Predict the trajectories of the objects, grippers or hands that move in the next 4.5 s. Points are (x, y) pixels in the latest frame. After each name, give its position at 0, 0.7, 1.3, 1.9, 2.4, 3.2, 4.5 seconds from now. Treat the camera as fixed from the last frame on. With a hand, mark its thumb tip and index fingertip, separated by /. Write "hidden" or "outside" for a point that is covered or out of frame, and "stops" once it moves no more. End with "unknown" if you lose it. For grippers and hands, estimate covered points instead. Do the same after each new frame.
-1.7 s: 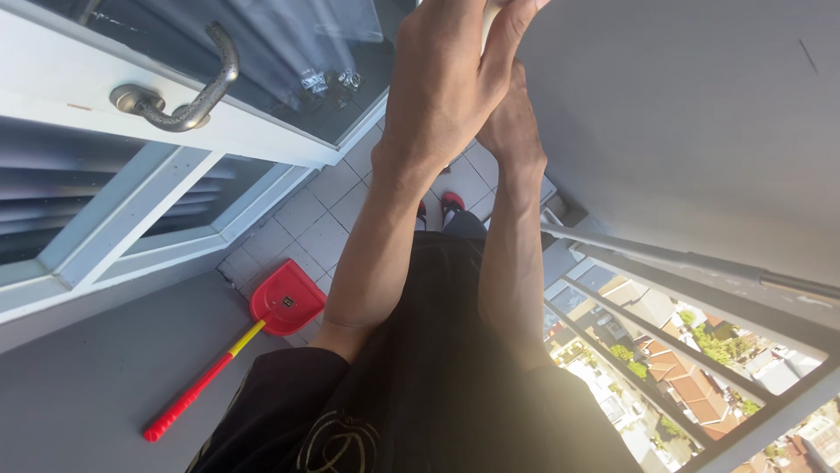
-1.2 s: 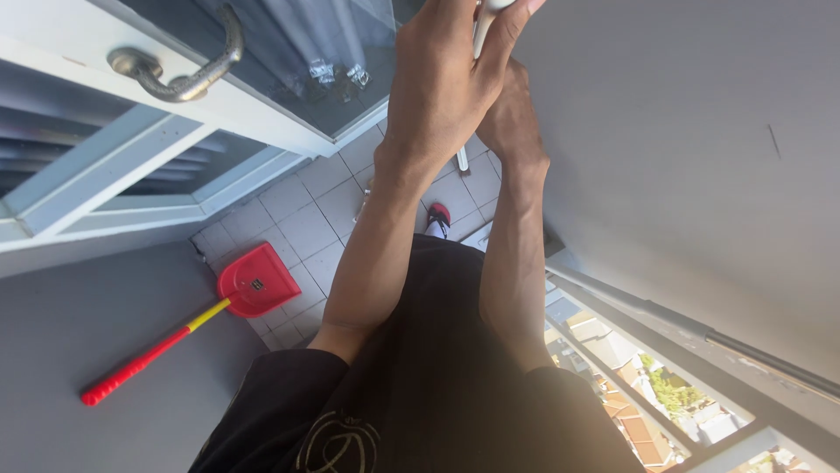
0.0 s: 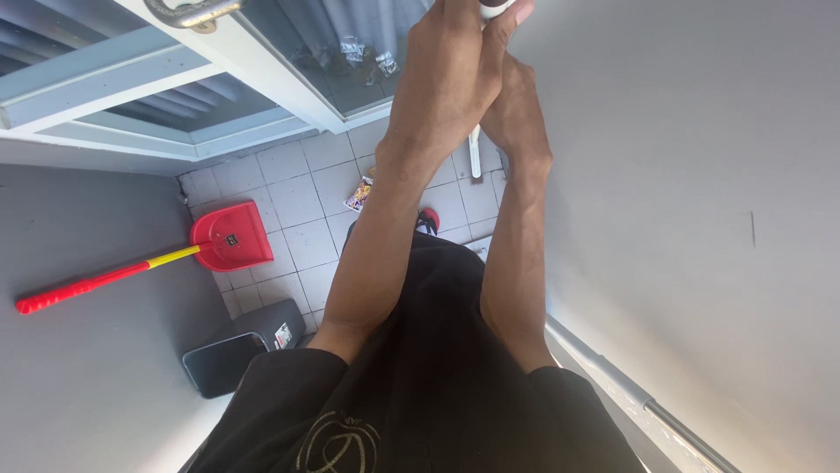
white broom with dark brown grip: (478, 129) (414, 141) (345, 179) (289, 215) (260, 104) (263, 118) (376, 151)
purple and white snack wrapper: (358, 196) hidden hidden hidden (263, 232) (274, 235) (301, 224)
golden yellow snack wrapper: (370, 172) hidden hidden hidden hidden (255, 202) (301, 179)
white and blue snack wrapper: hidden (390, 187) (360, 195) (322, 220) hidden hidden (311, 202)
left hand: (518, 9)/outside (420, 8)/outside (326, 52)/(311, 36) (230, 102)/(230, 92) (211, 136)/(194, 122) (216, 150)/(180, 132) (324, 32)/(289, 5)
right hand: (466, 69)/(471, 71) (398, 92)/(408, 85) (341, 122)/(352, 109) (288, 144)/(301, 127) (263, 167)/(280, 120) (266, 182)/(309, 105) (345, 92)/(349, 82)

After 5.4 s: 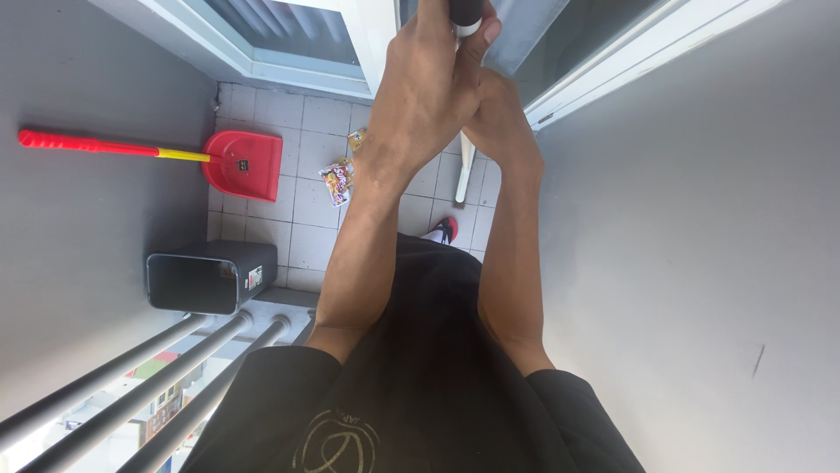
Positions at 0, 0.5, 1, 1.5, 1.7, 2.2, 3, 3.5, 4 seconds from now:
white broom with dark brown grip: (467, 142) (418, 154) (377, 188) (367, 205) (440, 69) (482, 81) (553, 148) (545, 132) (508, 134)
left hand: (487, 25)/outside (435, 38)/(415, 3) (409, 66)/(379, 24) (425, 80)/(400, 39) (449, 79)/(423, 18) (525, 62)/(505, 1) (604, 44)/(598, 2) (595, 23)/outside (583, 0)/outside
right hand: (445, 92)/(453, 95) (408, 100)/(416, 95) (377, 114)/(392, 93) (383, 126)/(399, 108) (402, 116)/(415, 98) (460, 103)/(474, 74) (526, 84)/(536, 58) (516, 75)/(515, 62) (491, 71)/(492, 63)

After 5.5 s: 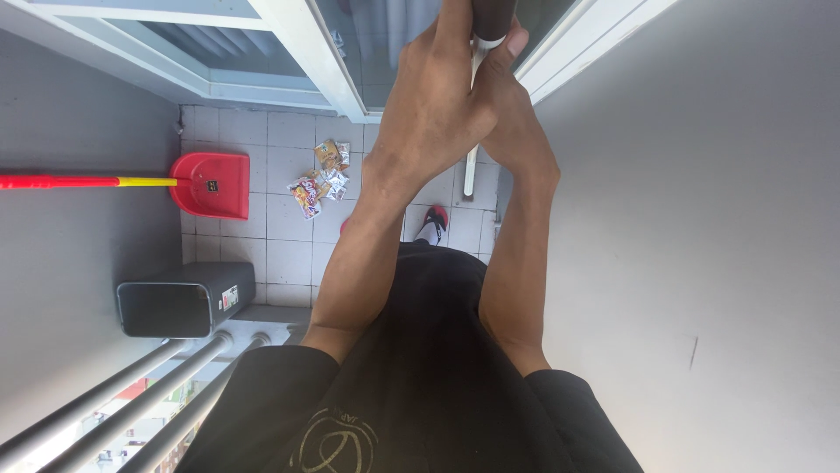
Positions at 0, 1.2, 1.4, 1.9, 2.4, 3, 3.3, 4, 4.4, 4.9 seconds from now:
white broom with dark brown grip: (472, 150) (526, 140) (510, 139) (430, 143) (363, 152) (285, 161) (251, 170) (209, 200) (202, 211) (193, 194)
left hand: (510, 40)/outside (554, 41)/outside (531, 34)/outside (422, 42)/outside (313, 50)/(277, 29) (197, 60)/(159, 48) (148, 69)/(102, 55) (79, 86)/(30, 71) (65, 98)/(17, 84) (51, 109)/(20, 104)
right hand: (452, 88)/(466, 60) (487, 85)/(500, 52) (474, 80)/(481, 56) (404, 98)/(408, 88) (338, 107)/(342, 96) (271, 115)/(263, 97) (240, 120)/(232, 106) (201, 126)/(207, 115) (207, 139)/(207, 114) (182, 149)/(173, 127)

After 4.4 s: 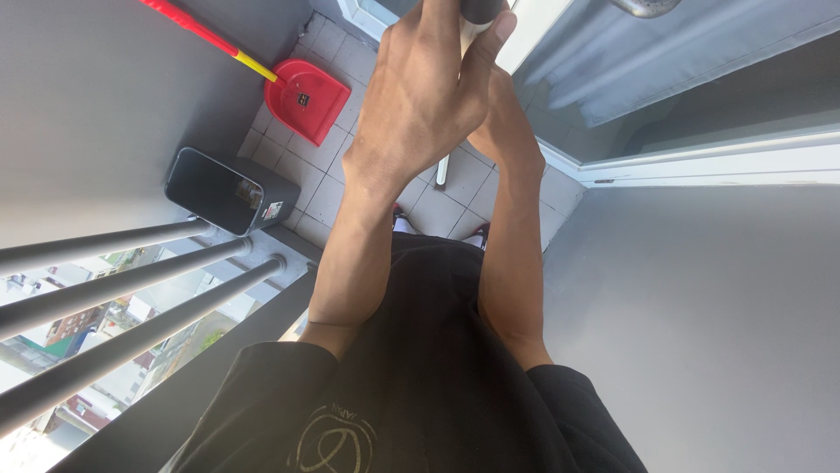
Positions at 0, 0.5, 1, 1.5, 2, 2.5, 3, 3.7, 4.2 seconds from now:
white broom with dark brown grip: (445, 159) (444, 140) (424, 141) (390, 145) (369, 165) (424, 13) (474, 39) (517, 172) (538, 168)
white and blue snack wrapper: (422, 160) (422, 160) (422, 160) (364, 164) hidden hidden hidden hidden (469, 180)
left hand: (496, 24)/outside (454, 19)/(434, 1) (410, 21)/(400, 2) (381, 20)/(381, 8) (365, 28)/(369, 24) (407, 19)/(399, 12) (488, 50)/(477, 36) (561, 66)/(550, 50) (581, 57)/(565, 45)
right hand: (455, 90)/(461, 67) (429, 87)/(430, 63) (406, 85)/(409, 65) (390, 79)/(398, 60) (388, 89)/(402, 63) (394, 92)/(425, 60) (439, 106)/(470, 63) (490, 103)/(492, 69) (503, 104)/(502, 77)

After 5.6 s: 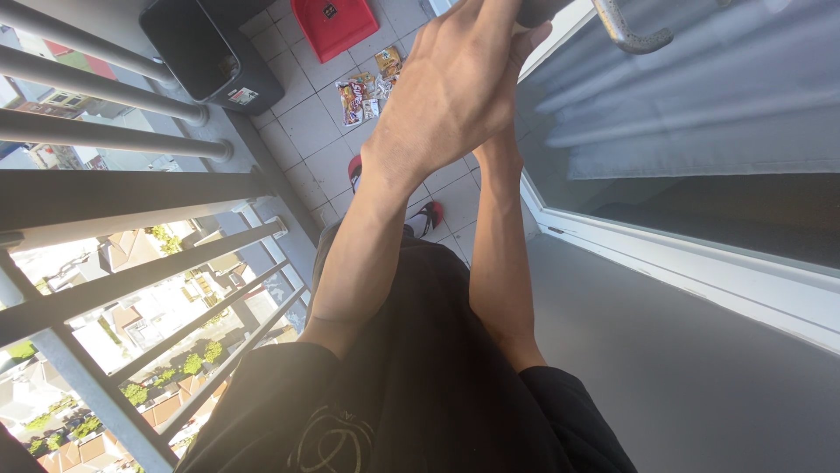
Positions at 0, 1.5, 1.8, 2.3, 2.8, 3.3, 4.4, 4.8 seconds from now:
white broom with dark brown grip: (532, 13) (380, 34) (357, 21) (353, 24) (322, 17) (363, 71) (419, 61) (394, 32)
left hand: (529, 38)/outside outside outside unknown
right hand: (436, 99)/(496, 45) outside outside outside outside (403, 1)/outside (420, 9)/outside outside

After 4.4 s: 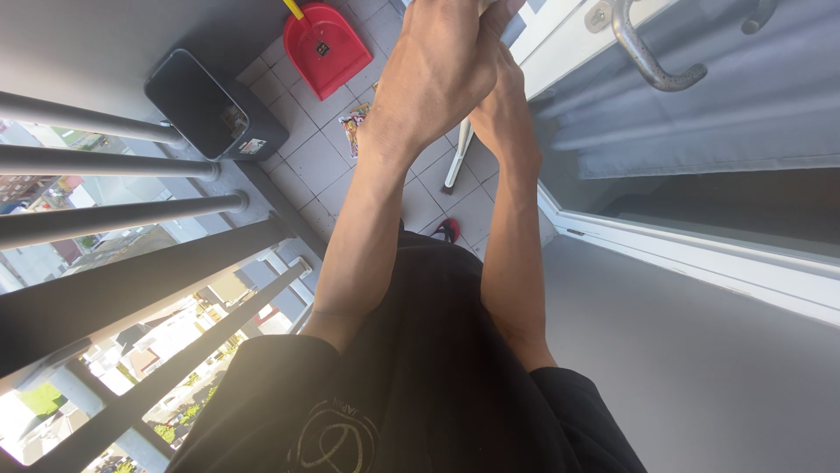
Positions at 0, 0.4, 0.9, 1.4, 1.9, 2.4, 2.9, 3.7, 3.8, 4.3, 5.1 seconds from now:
white broom with dark brown grip: (466, 131) (438, 106) (403, 93) (397, 124) (455, 142) (503, 178) (499, 181) (443, 131) (436, 126) (406, 113) (408, 138)
left hand: (502, 7)/outside outside outside outside (514, 15)/outside (559, 81)/(539, 12) (548, 86)/(533, 6) (487, 4)/outside outside outside outside
right hand: (453, 74)/(466, 35) (433, 46)/(449, 5) (416, 34)/outside (427, 43)/(444, 20) (455, 78)/(467, 43) (486, 120)/(497, 95) (475, 121)/(488, 99) (427, 69)/(443, 25) (421, 64)/(439, 14) (415, 40)/outside (432, 55)/(444, 32)

